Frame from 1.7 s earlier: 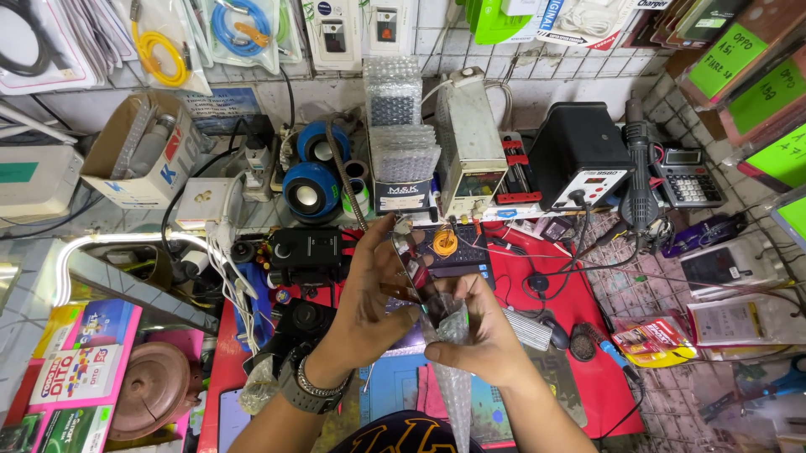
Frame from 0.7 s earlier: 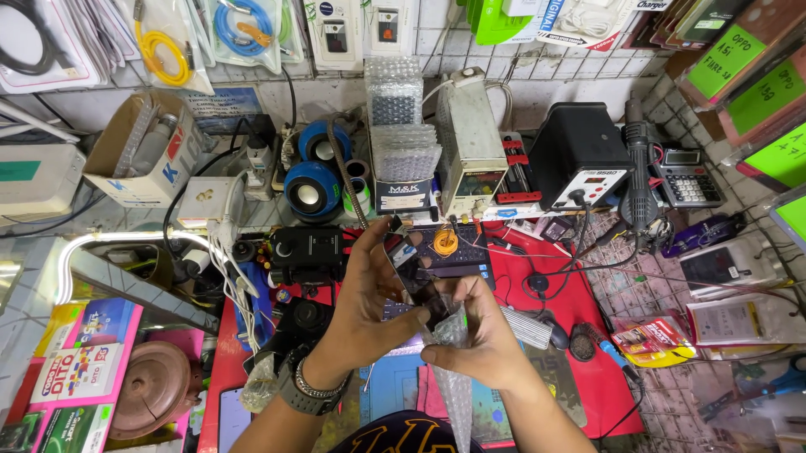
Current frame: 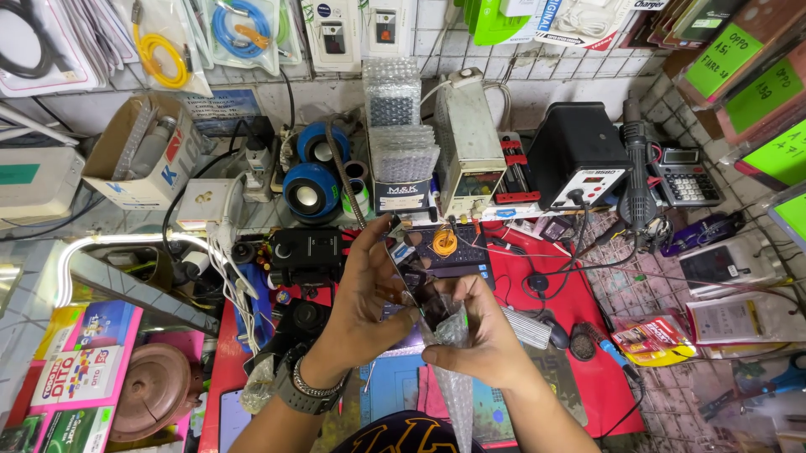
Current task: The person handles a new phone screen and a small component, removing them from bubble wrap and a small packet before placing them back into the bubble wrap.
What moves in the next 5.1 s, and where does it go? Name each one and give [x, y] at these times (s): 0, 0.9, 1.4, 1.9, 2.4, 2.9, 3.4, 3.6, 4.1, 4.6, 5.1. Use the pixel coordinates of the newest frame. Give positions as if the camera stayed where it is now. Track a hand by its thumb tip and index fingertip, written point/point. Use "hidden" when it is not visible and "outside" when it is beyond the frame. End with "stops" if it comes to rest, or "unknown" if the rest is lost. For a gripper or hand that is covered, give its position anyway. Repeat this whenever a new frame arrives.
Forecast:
black phone screen with silver back: [419, 283] [421, 281] [433, 301] [442, 299] [433, 295] [447, 317] [461, 345] [468, 358] [472, 369] [429, 338] [424, 332]
clear bubble wrap sleeve: [452, 371] [445, 372] [455, 378] [482, 395] [480, 400] [483, 390] [477, 382] [476, 377] [475, 372] [429, 338] [424, 332]
left hand: [418, 305]/[389, 216] [412, 310]/[386, 214] [414, 299]/[379, 215] [406, 282]/[412, 268] [394, 276]/[396, 252] [400, 285]/[404, 258] [404, 288]/[419, 283] [412, 296]/[430, 293] [440, 348]/[449, 324] [413, 296]/[424, 292] [410, 301]/[416, 297]
right hand: [425, 354]/[457, 305] [417, 349]/[454, 303] [438, 356]/[445, 308] [495, 342]/[420, 314] [502, 363]/[421, 340] [500, 350]/[416, 344] [499, 346]/[415, 338] [498, 346]/[417, 341] [491, 342]/[428, 332] [459, 320]/[446, 325] [439, 316]/[430, 326]

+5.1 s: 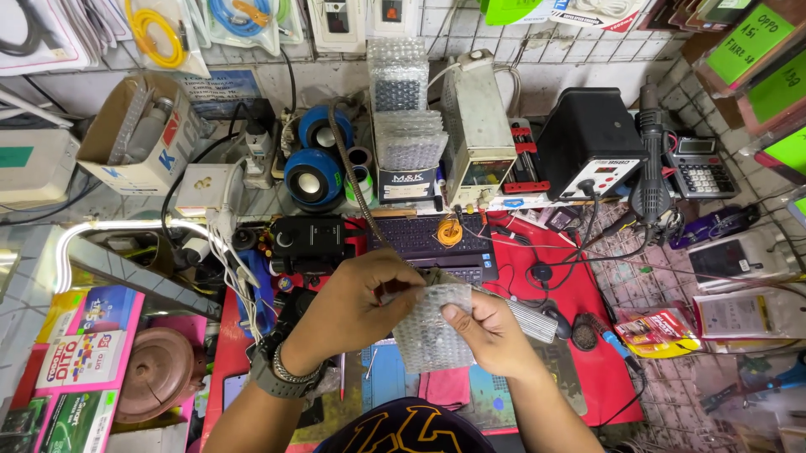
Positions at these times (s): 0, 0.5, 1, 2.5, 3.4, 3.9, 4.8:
black phone screen with silver back: [432, 327] [433, 332] [433, 334] [436, 325] [427, 200] [401, 33] [408, 24]
clear bubble wrap sleeve: [432, 327] [433, 333] [433, 334] [436, 325] [424, 200] [399, 33] [409, 27]
left hand: [419, 296]/[426, 293] [416, 286]/[418, 298] [420, 287]/[420, 305] [427, 288]/[420, 299] [401, 172]/[405, 170] outside outside
right hand: [448, 310]/[438, 319] [446, 313]/[437, 319] [449, 320]/[458, 338] [446, 303]/[430, 298] [464, 293]/[455, 286] [506, 276]/[499, 268] [422, 40]/[435, 43]

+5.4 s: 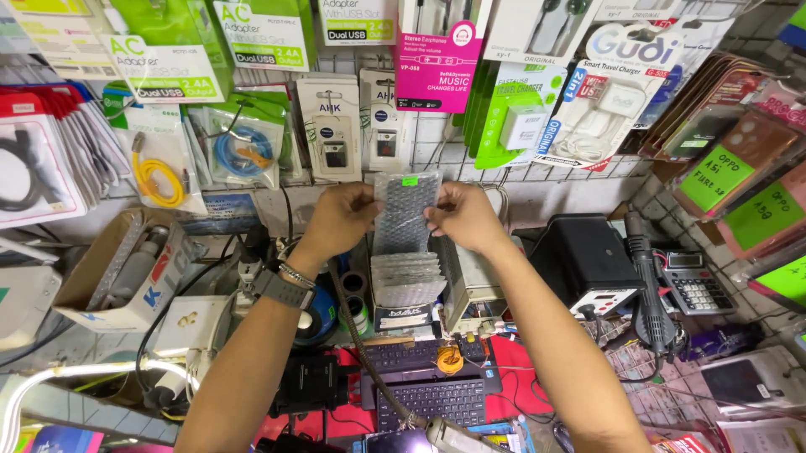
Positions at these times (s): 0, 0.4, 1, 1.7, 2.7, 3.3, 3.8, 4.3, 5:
clear bubble wrap sleeve: [404, 215] [398, 230] stops
gold-framed phone screen with blue backing: hidden hidden hidden [405, 224] outside outside outside outside outside
bubble wrap sleeve with handwriting: hidden hidden [396, 253] [404, 221] outside outside outside outside outside
left hand: [375, 206]/[381, 202] [371, 223]/[367, 214] [374, 250]/[375, 244] [356, 189]/[366, 186] [410, 437]/[409, 432] [367, 434]/[403, 436] outside outside outside
right hand: [425, 216]/[428, 212] [434, 221]/[433, 211] [426, 246]/[418, 241] [435, 242]/[431, 219] outside outside outside/[465, 446] outside outside

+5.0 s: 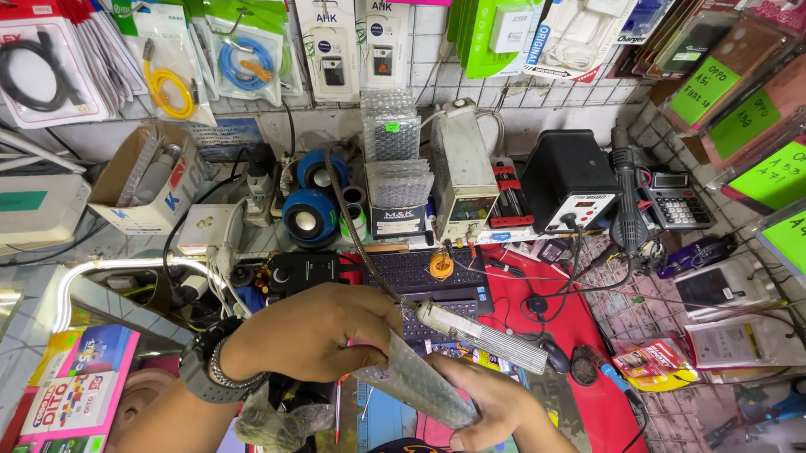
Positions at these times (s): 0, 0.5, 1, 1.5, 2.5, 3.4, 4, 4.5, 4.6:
gold-framed phone screen with blue backing: [426, 384] [424, 371] [439, 363] [443, 367] [432, 372] [404, 322] [426, 320] [411, 315] [399, 313]
bubble wrap sleeve with handwriting: [418, 381] [413, 371] [425, 365] [431, 369] [427, 374] [407, 322] [430, 321] [437, 312] [430, 315]
left hand: [388, 360]/[384, 365] [380, 352]/[347, 360] [358, 353]/[317, 368] [369, 387]/[357, 371] [384, 377]/[380, 370] [370, 325]/[382, 306] [375, 323]/[390, 326] [358, 301]/[349, 330] [345, 292]/[347, 317]
right hand: [455, 442]/[414, 374] [454, 421]/[436, 329] [470, 405]/[481, 302] [474, 408]/[490, 307] [468, 416]/[447, 328] [482, 332]/[482, 323] [506, 311]/[503, 309] [508, 307]/[501, 305] [502, 318]/[497, 318]

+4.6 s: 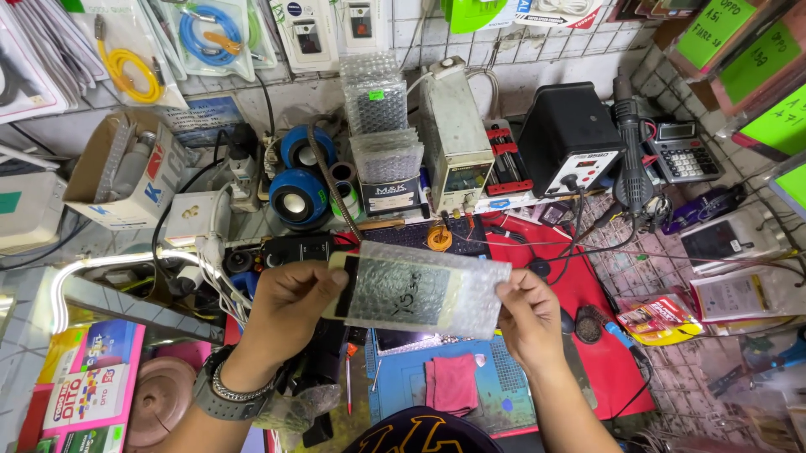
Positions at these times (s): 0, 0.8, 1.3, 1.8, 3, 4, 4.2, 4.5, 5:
gold-framed phone screen with blue backing: [397, 291] [422, 279] [436, 267] [450, 289] [418, 301] [412, 297] [424, 300] [435, 295] [441, 297]
bubble wrap sleeve with handwriting: [428, 291] [429, 313] [441, 315] [463, 340] [458, 318] [456, 318] [454, 314] [452, 314] [451, 329]
left hand: [338, 275]/[341, 300] [403, 243]/[377, 274] [418, 231]/[395, 262] [426, 250]/[426, 250] [364, 340]/[418, 255] [361, 337]/[401, 238] [382, 344]/[425, 255] [398, 321]/[427, 242] [403, 256]/[408, 244]
right hand: [503, 288]/[498, 288] [434, 335]/[444, 348] [450, 343]/[450, 351] [479, 346]/[434, 306] [445, 356]/[492, 279] [447, 353]/[491, 280] [436, 350]/[479, 275] [429, 345]/[449, 277] [484, 329]/[403, 303]

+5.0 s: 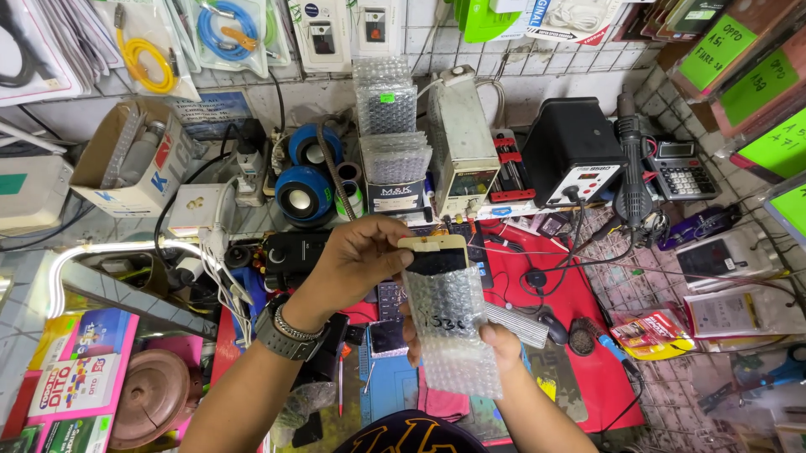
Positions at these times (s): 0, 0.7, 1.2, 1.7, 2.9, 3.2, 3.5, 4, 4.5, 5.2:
gold-framed phone screen with blue backing: [445, 299] [449, 332] [458, 347] [432, 271] [385, 126] stops
bubble wrap sleeve with handwriting: [453, 331] [455, 347] [459, 345] [432, 267] [385, 124] stops
bubble-wrapped dark phone screen: hidden hidden hidden hidden hidden hidden hidden [385, 82] [383, 69] [434, 296]
left hand: [409, 257]/[415, 245] [415, 277]/[419, 270] [433, 343]/[437, 308] [409, 251]/[405, 219] [373, 116]/[355, 124] [377, 121]/[373, 121] [378, 118]/[378, 122] [379, 109]/[373, 120] [349, 21]/[353, 15] [411, 219]/[399, 244]
right hand: [487, 333]/[405, 304] [484, 349]/[398, 315] [491, 359]/[418, 302] [451, 291]/[458, 307] [471, 272]/[469, 252] [462, 272]/[461, 251] [459, 278]/[457, 257] [465, 285]/[462, 265] [465, 283]/[461, 263] [480, 314]/[398, 315]

